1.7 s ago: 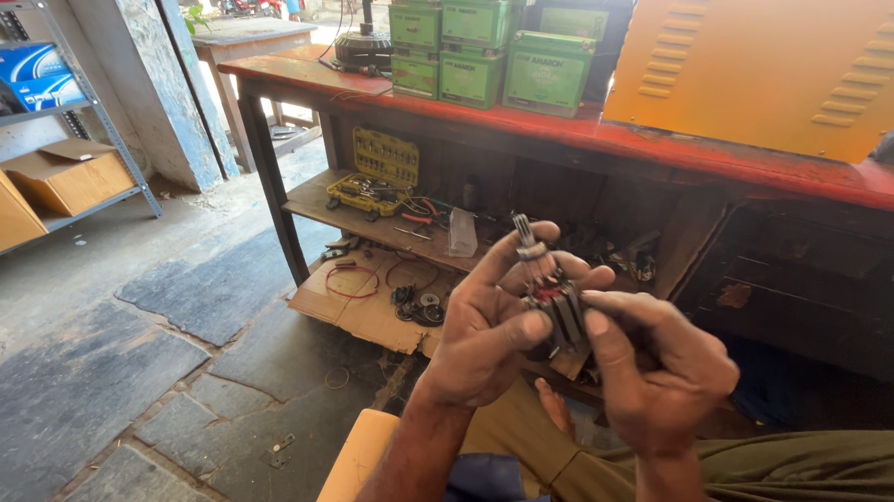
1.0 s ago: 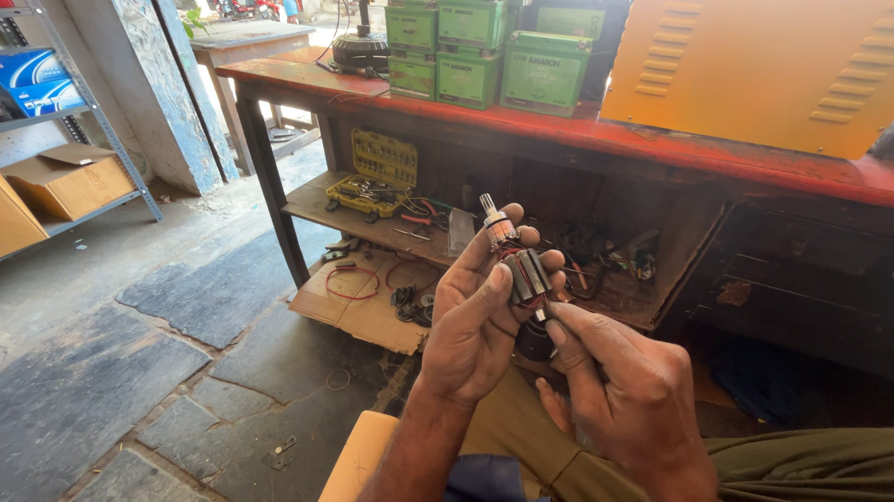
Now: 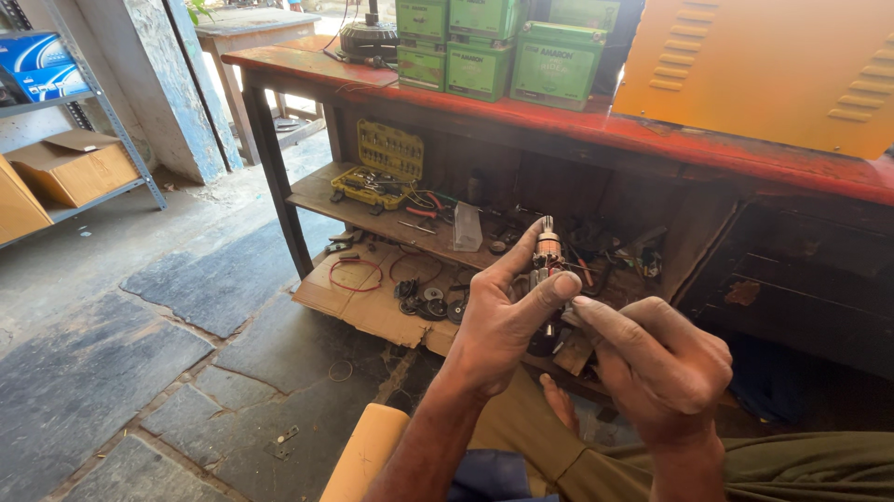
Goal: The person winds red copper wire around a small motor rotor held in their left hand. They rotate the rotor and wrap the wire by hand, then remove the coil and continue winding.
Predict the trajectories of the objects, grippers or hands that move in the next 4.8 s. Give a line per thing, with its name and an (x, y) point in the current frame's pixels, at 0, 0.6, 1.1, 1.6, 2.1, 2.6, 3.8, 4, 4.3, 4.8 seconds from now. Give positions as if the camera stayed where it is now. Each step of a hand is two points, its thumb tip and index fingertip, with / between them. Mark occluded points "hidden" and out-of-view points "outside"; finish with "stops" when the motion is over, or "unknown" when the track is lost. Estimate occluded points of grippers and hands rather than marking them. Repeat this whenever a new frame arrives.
small motor rotor: (549, 279) (582, 291) (592, 302) (584, 302) (581, 309) (570, 303) (543, 262) (541, 266) (544, 272) (557, 279)
thin red copper wire: (574, 297) (595, 294) (607, 300) (606, 295) (605, 301) (602, 299) (565, 305) (562, 309) (564, 301) (585, 293)
left hand: (572, 279)/(556, 222) (603, 325)/(587, 225) (617, 352)/(601, 231) (600, 342)/(590, 243) (585, 347)/(593, 267) (562, 339)/(570, 257) (539, 262)/(524, 201) (555, 267)/(527, 204) (570, 274)/(541, 213) (578, 290)/(556, 226)
right hand: (595, 306)/(588, 294) (611, 294)/(629, 281) (627, 297)/(650, 289) (621, 293)/(636, 284) (623, 294)/(630, 288) (621, 301)/(617, 290) (572, 326)/(572, 311) (568, 332)/(570, 312) (585, 325)/(576, 303) (592, 305)/(603, 289)

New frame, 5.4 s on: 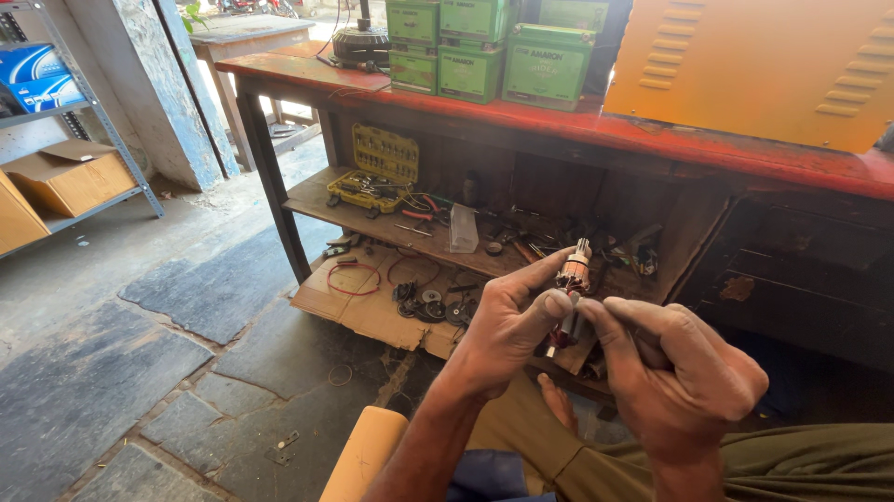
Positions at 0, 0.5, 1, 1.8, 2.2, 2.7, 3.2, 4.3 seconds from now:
small motor rotor: (568, 296) (572, 295) (573, 306) (574, 313) (564, 304) (541, 278) (539, 272) (527, 284)
thin red copper wire: (584, 296) (586, 297) (591, 300) (602, 301) (586, 296) (570, 302) (566, 304) (556, 302)
left hand: (570, 296)/(580, 253) (588, 341)/(576, 232) (588, 345)/(586, 244) (575, 350)/(586, 269) (555, 328)/(556, 244) (519, 282)/(525, 214) (518, 270)/(525, 216) (553, 272)/(529, 238)
right hand: (595, 303)/(618, 298) (603, 300)/(625, 293) (602, 301)/(616, 291) (617, 300)/(625, 290) (608, 301)/(604, 291) (583, 304)/(586, 288) (579, 317)/(576, 302) (580, 317)/(568, 301)

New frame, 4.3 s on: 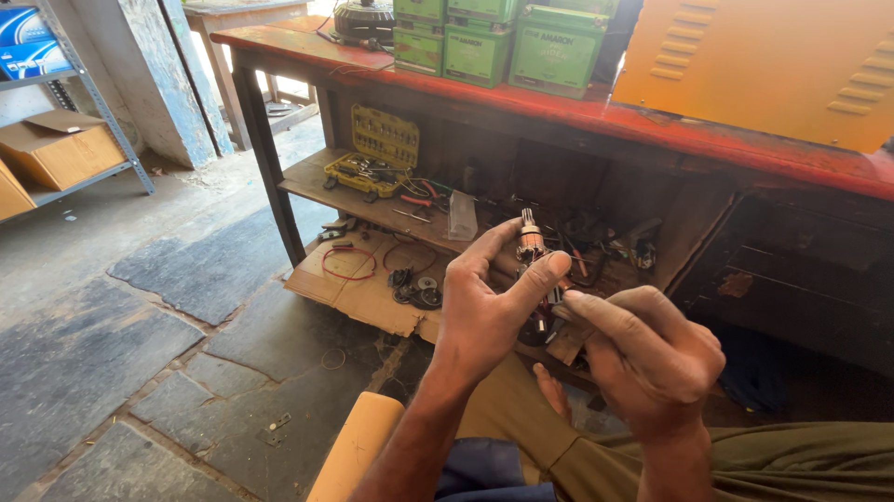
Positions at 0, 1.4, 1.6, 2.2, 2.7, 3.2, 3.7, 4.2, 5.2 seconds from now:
small motor rotor: (535, 269) (578, 276) (588, 285) (587, 293) (606, 312) (599, 303) (600, 285) (592, 298) (525, 246)
thin red copper wire: (564, 289) (591, 284) (602, 285) (603, 286) (625, 297) (620, 291) (616, 278) (628, 284) (559, 283)
left hand: (564, 258)/(538, 223) (585, 283)/(583, 216) (593, 299)/(597, 228) (566, 285)/(590, 227) (612, 352)/(608, 238) (618, 345)/(606, 224) (614, 322)/(597, 223) (585, 332)/(601, 254) (493, 239)/(514, 186)
right hand: (588, 305)/(578, 288) (600, 292)/(612, 276) (610, 291)/(622, 278) (619, 284)/(621, 277) (640, 282)/(646, 285) (639, 277)/(651, 282) (631, 274)/(641, 274) (650, 274)/(657, 271) (568, 299)/(577, 274)

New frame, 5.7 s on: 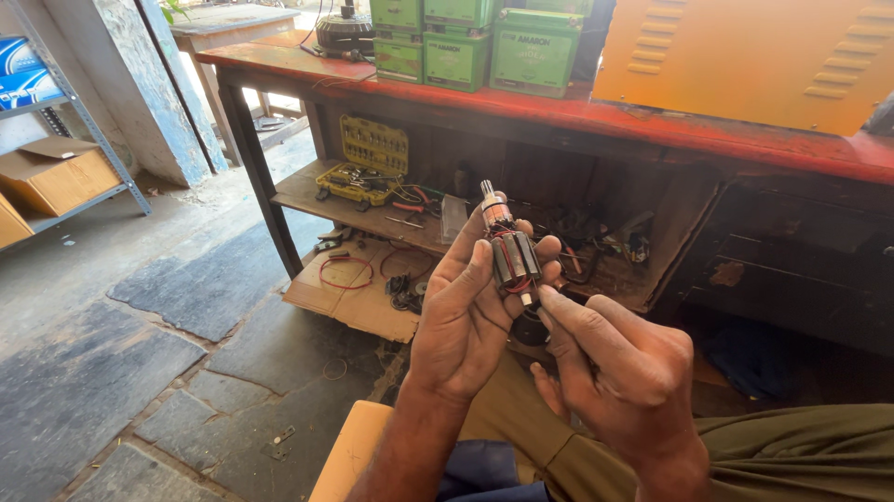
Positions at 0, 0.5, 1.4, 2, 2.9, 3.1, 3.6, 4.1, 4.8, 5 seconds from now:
small motor rotor: (510, 251) (518, 256) (527, 277) (540, 283) (566, 294) (563, 292) (571, 295) (566, 301) (498, 240) (501, 242)
thin red copper wire: (535, 297) (536, 299) (557, 282) (566, 286) (585, 287) (580, 284) (595, 282) (594, 285) (534, 276) (537, 280)
left hand: (478, 242)/(503, 210) (514, 253)/(497, 191) (552, 266)/(554, 245) (555, 278)/(553, 223) (595, 352)/(569, 214) (589, 353)/(564, 212) (590, 337)/(588, 242) (572, 338)/(586, 271) (485, 248)/(490, 196) (487, 248)/(493, 197)
right hand: (546, 313)/(544, 284) (546, 312)/(549, 295) (581, 301)/(572, 289) (581, 291)/(588, 281) (603, 285)/(619, 276) (597, 284)/(623, 276) (608, 276)/(616, 269) (615, 280)/(612, 265) (564, 297)/(557, 277) (568, 297)/(558, 276)

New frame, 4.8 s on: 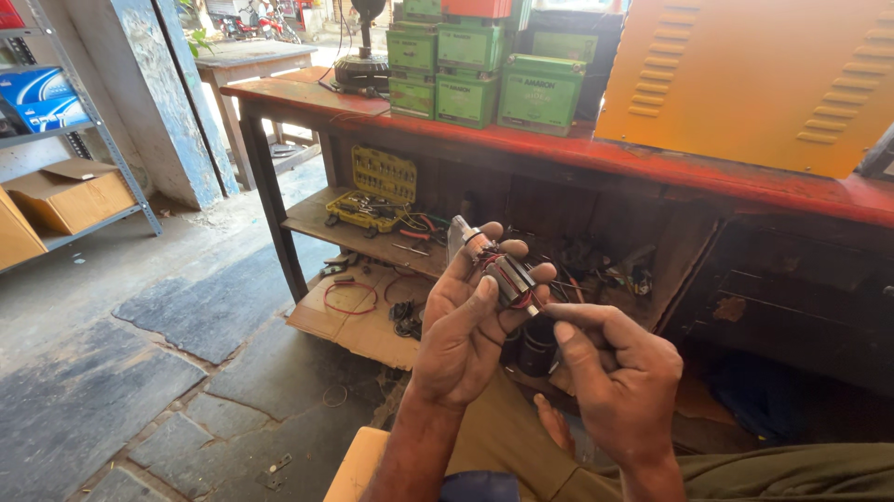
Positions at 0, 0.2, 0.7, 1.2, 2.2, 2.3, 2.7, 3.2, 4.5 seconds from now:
small motor rotor: (503, 271) (505, 272) (502, 274) (513, 283) (545, 307) (547, 311) (556, 326) (571, 329) (532, 307)
thin red copper wire: (536, 305) (539, 309) (533, 313) (538, 323) (564, 315) (565, 315) (573, 322) (587, 320) (565, 316)
left hand: (490, 277)/(496, 229) (492, 277)/(499, 230) (491, 276)/(490, 234) (532, 288)/(506, 236) (578, 350)/(537, 247) (581, 364)/(543, 249) (581, 381)/(562, 261) (581, 374)/(582, 271) (515, 312)/(521, 238)
right hand: (565, 326)/(558, 307) (568, 326)/(558, 306) (552, 338)/(542, 314) (549, 339)/(548, 320) (585, 320)/(593, 308) (587, 320)/(596, 308) (592, 315)/(606, 306) (598, 314)/(610, 306) (580, 333)/(583, 315)

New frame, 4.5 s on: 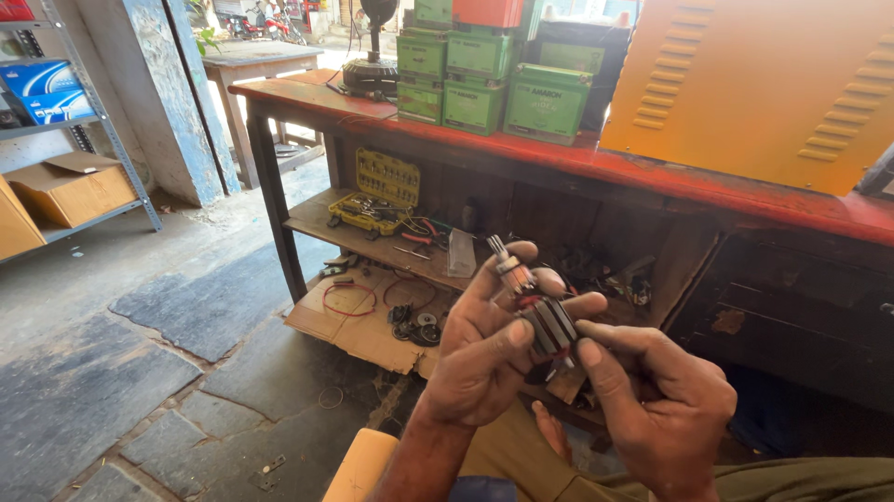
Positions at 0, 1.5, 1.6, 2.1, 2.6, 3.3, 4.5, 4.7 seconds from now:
small motor rotor: (539, 317) (528, 284) (526, 281) (547, 305) (561, 315) (579, 341) (588, 337) (588, 332)
thin red copper wire: (571, 326) (548, 328) (552, 327) (573, 336) (581, 337) (597, 333) (610, 324) (606, 322)
left hand: (522, 321)/(530, 248) (540, 307)/(508, 229) (539, 310)/(510, 231) (554, 322)/(539, 253) (560, 331)/(562, 268) (581, 384)/(581, 291) (613, 380)/(601, 275) (604, 376)/(598, 274)
right hand: (586, 343)/(589, 325) (559, 345)/(561, 328) (566, 349)/(565, 328) (593, 348)/(590, 336) (591, 345)/(602, 329) (609, 335)/(622, 325) (623, 320)/(637, 314) (620, 321)/(633, 314)

